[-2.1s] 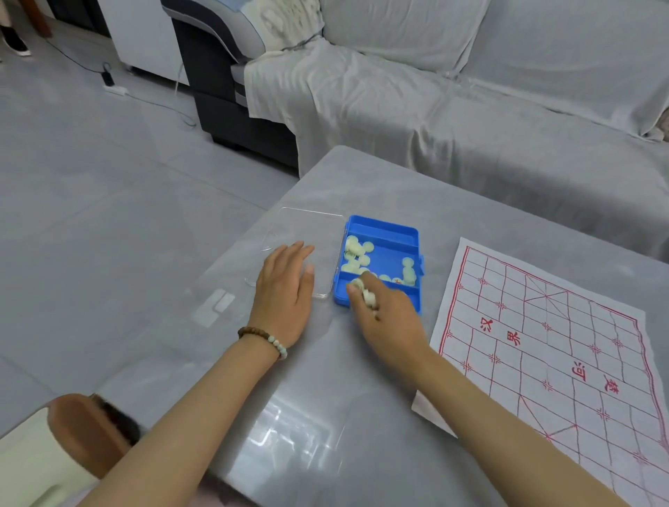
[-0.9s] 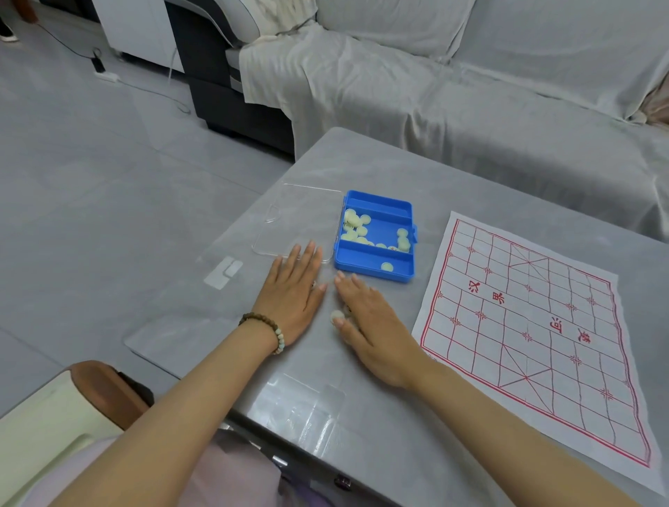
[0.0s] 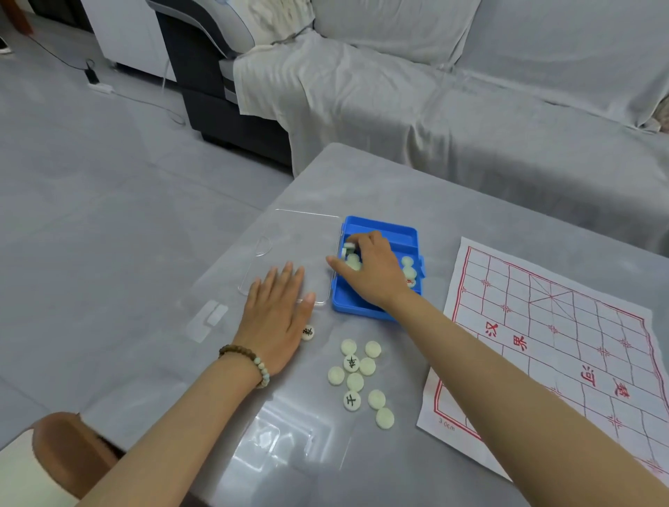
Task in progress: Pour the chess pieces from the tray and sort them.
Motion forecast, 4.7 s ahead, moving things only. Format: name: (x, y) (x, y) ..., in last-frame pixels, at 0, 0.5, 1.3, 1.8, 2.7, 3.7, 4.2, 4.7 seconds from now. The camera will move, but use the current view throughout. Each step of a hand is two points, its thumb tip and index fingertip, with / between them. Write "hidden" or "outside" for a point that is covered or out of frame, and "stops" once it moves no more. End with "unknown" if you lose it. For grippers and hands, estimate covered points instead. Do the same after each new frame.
handful of cream chess pieces: (353, 257) (354, 266) (380, 235) (350, 322) (348, 348) (357, 338) stops
left hand: (309, 293)/(300, 259) (309, 298)/(301, 259) (313, 278)/(311, 256) (315, 278)/(312, 258) (304, 282)/(302, 260) (326, 290)/(319, 261) (332, 297)/(321, 258) (330, 298)/(321, 256)
right hand: (330, 256)/(348, 246) (335, 256)/(351, 267) (363, 222)/(377, 243) (329, 315)/(342, 322) (334, 368)/(333, 314) (375, 247)/(387, 237) (368, 248)/(380, 250) (368, 249)/(379, 254)

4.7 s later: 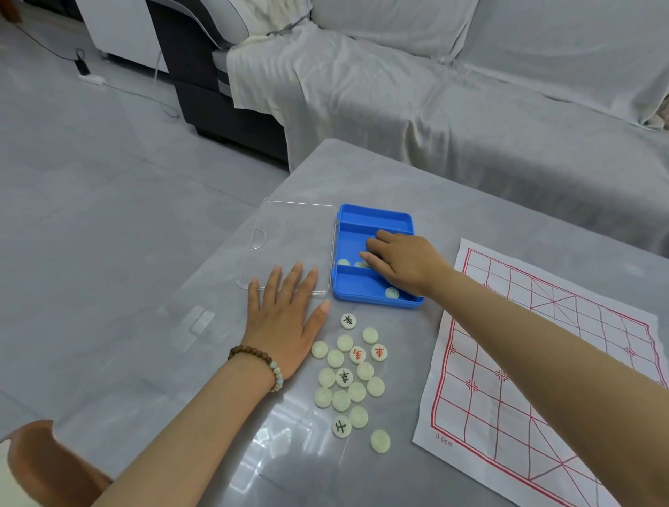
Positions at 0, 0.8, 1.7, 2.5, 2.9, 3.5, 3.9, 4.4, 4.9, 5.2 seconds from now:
handful of cream chess pieces: (387, 256) (389, 240) (374, 345) (362, 343) stops
handful of cream chess pieces: hidden hidden (361, 253) (361, 253) (354, 248) (353, 249) (356, 247) (363, 247) (397, 321) (400, 316)
left hand: (322, 306)/(314, 259) (314, 278)/(311, 249) (323, 297)/(321, 272) (321, 289)/(319, 266) (310, 294)/(311, 261) (310, 292)/(311, 262) (315, 288)/(312, 263) (313, 290)/(313, 262) (316, 294)/(311, 265) (320, 289)/(311, 266)
right hand: (364, 252)/(375, 256) (365, 222)/(385, 252) (359, 355)/(368, 303) (379, 262)/(390, 230) (348, 244)/(356, 232) (335, 241)/(350, 250) (338, 238)/(348, 250) (344, 233)/(364, 255) (376, 314)/(387, 325) (399, 322)/(389, 300)

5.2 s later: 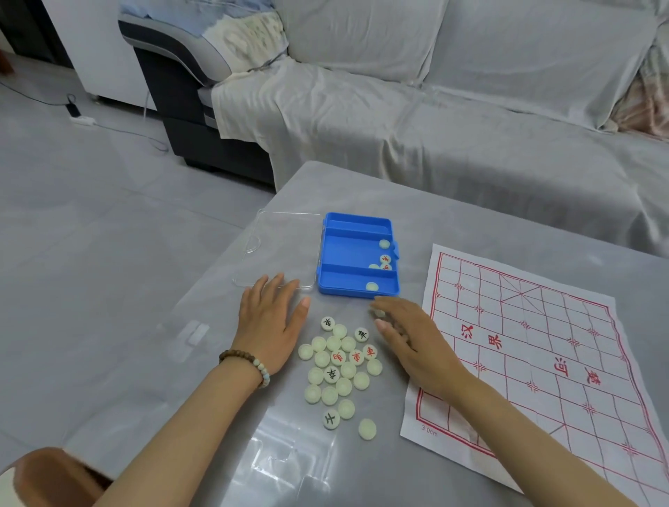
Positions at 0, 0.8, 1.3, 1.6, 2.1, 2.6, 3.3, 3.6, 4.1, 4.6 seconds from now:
handful of cream chess pieces: (380, 315) (374, 348) (372, 338) (371, 345) (368, 355) stops
round cream chess piece: (372, 286) (372, 286) (372, 286) (372, 286) (369, 286) (354, 285) (357, 324) (355, 329) stops
right hand: (379, 320)/(369, 301) (362, 341)/(362, 303) (370, 354)/(373, 308) (342, 352)/(345, 311) (361, 296)/(363, 276) (350, 287)/(351, 275) (352, 318)/(358, 313) (368, 277)/(370, 271) (371, 247)/(365, 243) (378, 268)/(367, 256)

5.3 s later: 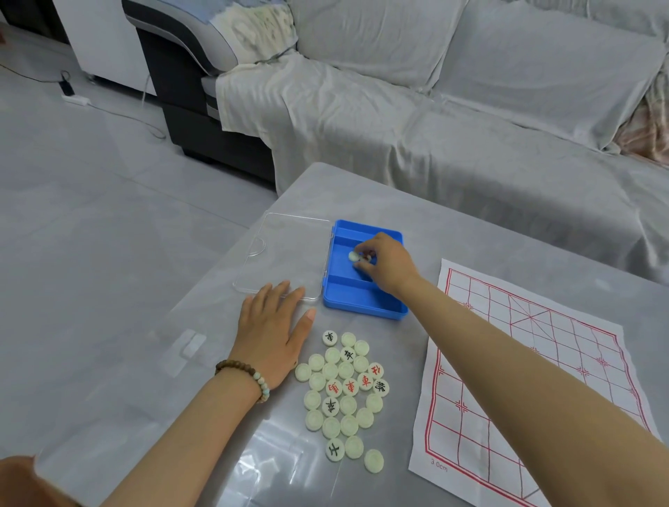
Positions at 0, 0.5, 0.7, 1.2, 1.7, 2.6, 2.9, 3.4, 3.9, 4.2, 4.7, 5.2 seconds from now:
blue plastic tray with clear lid: (365, 268) (365, 268) (365, 268) (365, 268) (365, 268) (365, 268) (365, 268) (366, 268) (371, 269) (367, 265) (446, 298) outside
pair of cream chess pieces: (359, 256) (351, 254) (367, 267) (389, 353) stops
cream chess piece with red character: hidden hidden hidden (366, 275) (360, 270) (349, 291) (356, 324) stops
left hand: (307, 311)/(303, 281) (308, 310)/(303, 281) (308, 308)/(301, 281) (308, 310)/(301, 282) (308, 307)/(302, 281) (304, 301)/(296, 273) (284, 292)/(257, 264) (269, 256)/(242, 235) (349, 269)/(350, 241) (347, 285)/(350, 278) (401, 308)/(380, 279) outside
right hand: (354, 257)/(356, 251) (348, 251)/(348, 248) (365, 265)/(364, 259) (392, 279)/(380, 270) (363, 260)/(358, 252) (347, 290)/(346, 284) (360, 317)/(354, 304) (403, 262)/(411, 263) (412, 274)/(404, 278) (407, 266)/(397, 281) (480, 318)/(481, 294) outside

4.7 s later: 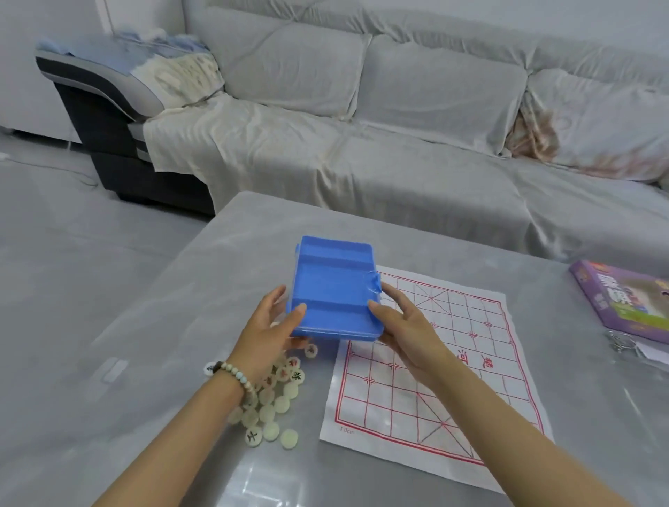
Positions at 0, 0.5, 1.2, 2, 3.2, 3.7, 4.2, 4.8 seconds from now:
blue plastic tray with clear lid: (336, 287) outside outside outside outside hidden hidden hidden
cream chess piece with red character: (289, 438) (289, 438) hidden hidden hidden (291, 435) (272, 454) (272, 454)
left hand: (302, 302)/(289, 282) (581, 412)/(581, 400) outside/(642, 454) outside/(658, 429) (376, 401)/(363, 356) (251, 449)/(243, 411) (243, 430)/(253, 405) (226, 457)/(237, 397)
right hand: (370, 301)/(375, 283) outside/(663, 398) outside outside (418, 422)/(411, 377) (271, 451)/(272, 426) (262, 440)/(276, 443) (272, 459)/(265, 425)

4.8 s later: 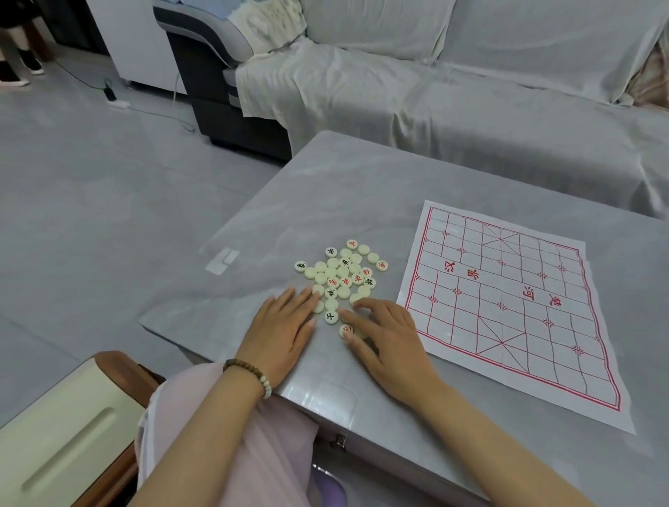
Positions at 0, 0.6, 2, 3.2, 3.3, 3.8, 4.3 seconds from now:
cream chess piece with red character: (318, 305) (314, 324) stops
cream chess piece with black character: hidden (332, 304) (315, 309) stops
cream chess piece with red character: hidden hidden hidden (360, 283) (360, 282) (354, 288) (357, 297)
left hand: (314, 319)/(320, 287) (316, 316)/(307, 322) (320, 304)/(309, 308) (316, 284)/(312, 279) (315, 282)/(310, 280) (300, 275)/(294, 285) (317, 285)/(323, 272)
right hand: (347, 330)/(341, 310) (357, 346)/(359, 331) (354, 301)/(359, 297) (358, 288)/(361, 278) (359, 285)/(361, 278) (354, 279)/(358, 284) (336, 294)/(341, 283)

